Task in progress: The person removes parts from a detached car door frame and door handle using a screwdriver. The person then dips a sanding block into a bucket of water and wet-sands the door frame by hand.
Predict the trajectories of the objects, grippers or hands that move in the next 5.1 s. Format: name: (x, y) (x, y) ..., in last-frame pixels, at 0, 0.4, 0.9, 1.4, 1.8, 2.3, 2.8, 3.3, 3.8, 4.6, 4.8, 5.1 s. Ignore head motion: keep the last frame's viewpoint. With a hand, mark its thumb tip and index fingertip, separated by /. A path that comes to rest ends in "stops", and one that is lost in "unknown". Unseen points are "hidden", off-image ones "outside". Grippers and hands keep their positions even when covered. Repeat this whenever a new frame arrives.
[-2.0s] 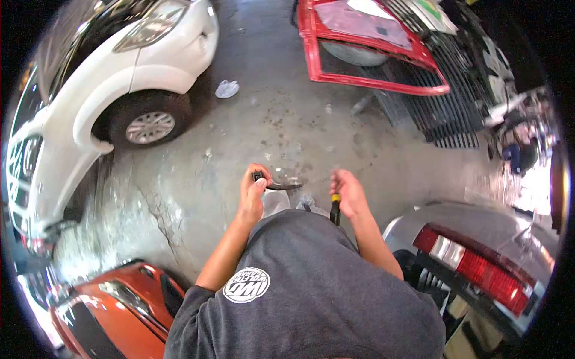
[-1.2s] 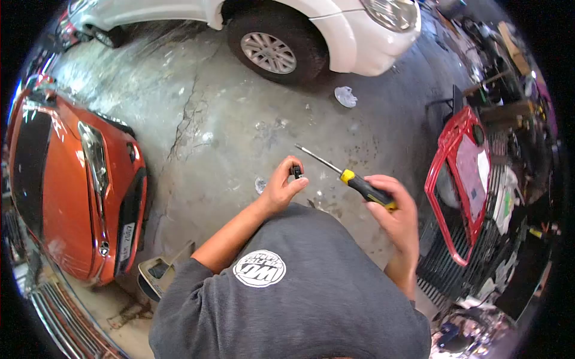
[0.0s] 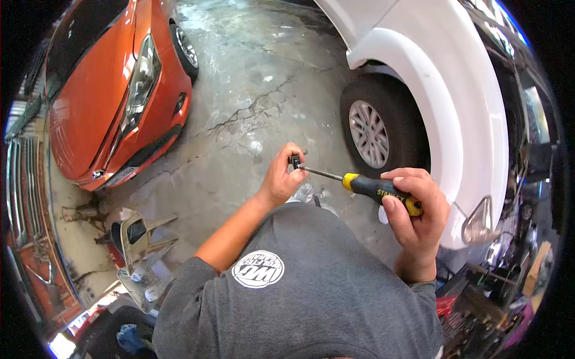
black and yellow screwdriver: (354, 182) (261, 22) outside outside outside outside outside outside outside outside outside outside
black plastic handle part: (295, 162) (260, 69) outside outside outside outside outside outside outside outside outside outside
left hand: (304, 174)/(299, 161) (268, 74)/(263, 69) outside outside outside outside outside outside outside outside outside outside
right hand: (382, 201)/(398, 184) (289, 32)/outside outside outside outside outside outside outside unknown

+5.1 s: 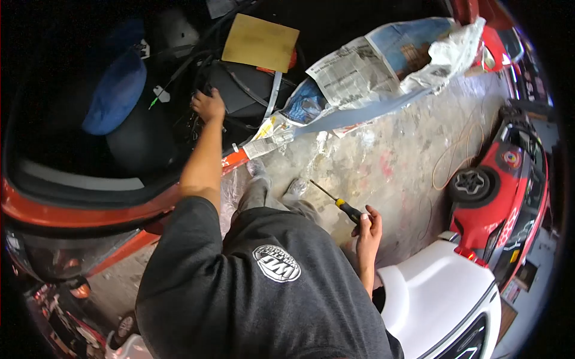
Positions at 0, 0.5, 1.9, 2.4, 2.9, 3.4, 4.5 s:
black and yellow screwdriver: (341, 204) (322, 183) (293, 192) (294, 194) (292, 194) (335, 187) (341, 198)
orange door handle: hidden hidden (208, 135) (203, 136) (220, 145) (300, 220) (325, 219)
left hand: (215, 89)/(195, 91) (262, 201)/(258, 202) (198, 136)/(198, 134) (187, 145)/(188, 144) (204, 155)/(202, 155) (260, 211)/(265, 207) (316, 218)/(319, 212)
right hand: (365, 214)/(367, 207) (339, 180)/(336, 182) (299, 197)/(303, 193) (298, 199)/(303, 196) (299, 201)/(300, 204) (329, 214)/(319, 207) (334, 225)/(328, 215)

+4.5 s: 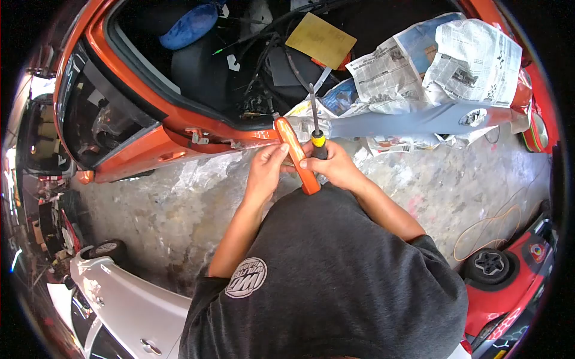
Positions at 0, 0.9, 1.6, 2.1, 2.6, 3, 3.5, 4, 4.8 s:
black and yellow screwdriver: (318, 139) (326, 130) (319, 128) (322, 127) (317, 127) (344, 143) (377, 230) (346, 184) (209, 191)
orange door handle: (296, 154) (304, 150) (299, 142) (301, 142) (302, 143) (287, 141) (257, 106) (245, 110) hidden
left hand: (287, 147)/(295, 148) (308, 176)/(304, 151) (299, 179)/(295, 165) (299, 179)/(295, 168) (298, 180)/(294, 169) (293, 161)/(293, 156) (264, 117)/(265, 120) (267, 201)/(266, 202) (226, 267)/(228, 267)
right hand: (302, 163)/(302, 154) (309, 152)/(308, 146) (303, 147)/(303, 143) (304, 146)/(304, 143) (306, 150)/(304, 139) (336, 159)/(337, 152) (370, 239)/(375, 240) (349, 193)/(351, 191) (207, 197)/(211, 191)

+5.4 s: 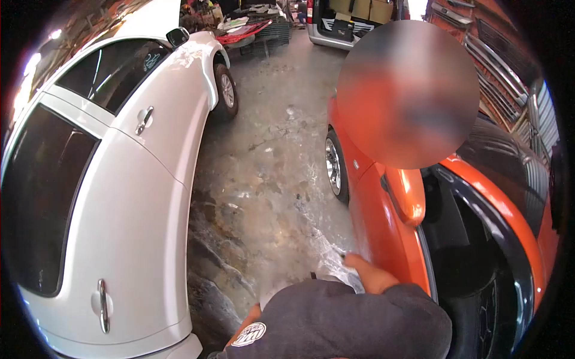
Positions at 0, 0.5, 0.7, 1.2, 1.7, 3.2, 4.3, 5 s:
black and yellow screwdriver: (343, 257) (319, 187) (317, 161) (311, 114) (307, 85) (319, 50) hidden hidden
left hand: (262, 304)/(263, 304) (243, 232)/(245, 235) (236, 191)/(238, 192) (262, 133)/(264, 135) (255, 107)/(255, 110) (280, 49)/(280, 50) (287, 39)/(287, 41) (271, 35)/(272, 37)
right hand: (342, 264)/(346, 262) (317, 190)/(323, 192) (332, 202)/(339, 209) (322, 130)/(325, 134) (306, 86)/(310, 88) (317, 49)/(319, 51) (314, 36)/(314, 37) (275, 18)/(275, 19)

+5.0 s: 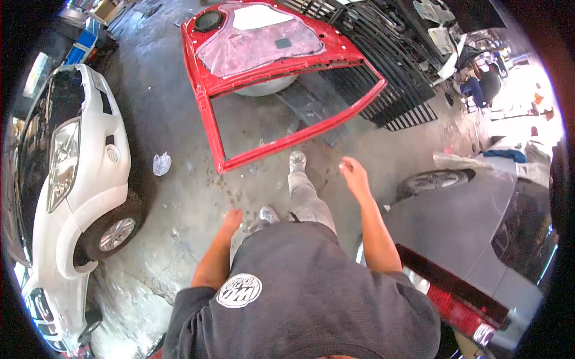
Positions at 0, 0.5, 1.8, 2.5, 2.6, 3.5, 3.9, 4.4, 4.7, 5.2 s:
dark sanding block: (283, 43) (283, 43) (336, 109) (284, 323) (280, 339) hidden hidden hidden hidden (262, 279)
beige plastic chair: (278, 347) (278, 347) (278, 347) (278, 347) (278, 347) (268, 352) (268, 346) (269, 316) (268, 295) (275, 281)
black bucket: outside outside outside outside outside outside outside (263, 341) (268, 317) (281, 305)
left hand: (241, 211)/(240, 214) (273, 234)/(270, 238) (225, 200)/(225, 203) (254, 210)/(251, 209) (266, 220)/(262, 219) (242, 291)/(243, 285) (226, 292)/(223, 286) (158, 259)/(157, 256) (164, 264)/(165, 263) (236, 264)/(240, 257)
right hand: (342, 166)/(344, 159) (287, 50)/(288, 47) (335, 108)/(332, 105) (285, 320)/(282, 322) (281, 336)/(280, 338) outside outside (281, 326)/(282, 324) (272, 292)/(273, 293) (261, 277)/(265, 277)

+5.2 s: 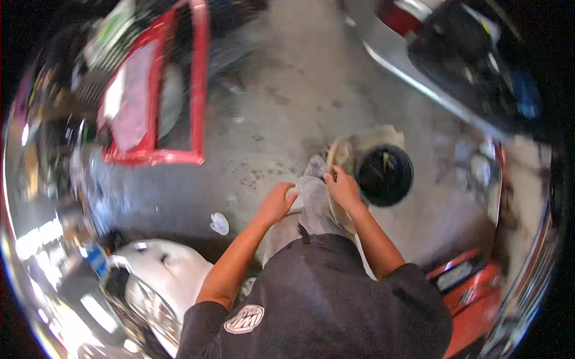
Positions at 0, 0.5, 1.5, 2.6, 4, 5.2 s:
dark sanding block: (334, 176) (323, 162) (299, 132) (191, 94) (191, 74) (185, 148)
left hand: (295, 194)/(292, 185) (368, 184)/(368, 181) (307, 134)/(304, 128) (197, 95)/(193, 96) (199, 73)/(191, 74) (194, 171)/(201, 173)
right hand: (329, 175)/(336, 173) (366, 166)/(371, 165) (306, 153)/(314, 133) (204, 156)/(204, 153) (205, 157)/(204, 155) (184, 134)/(184, 138)

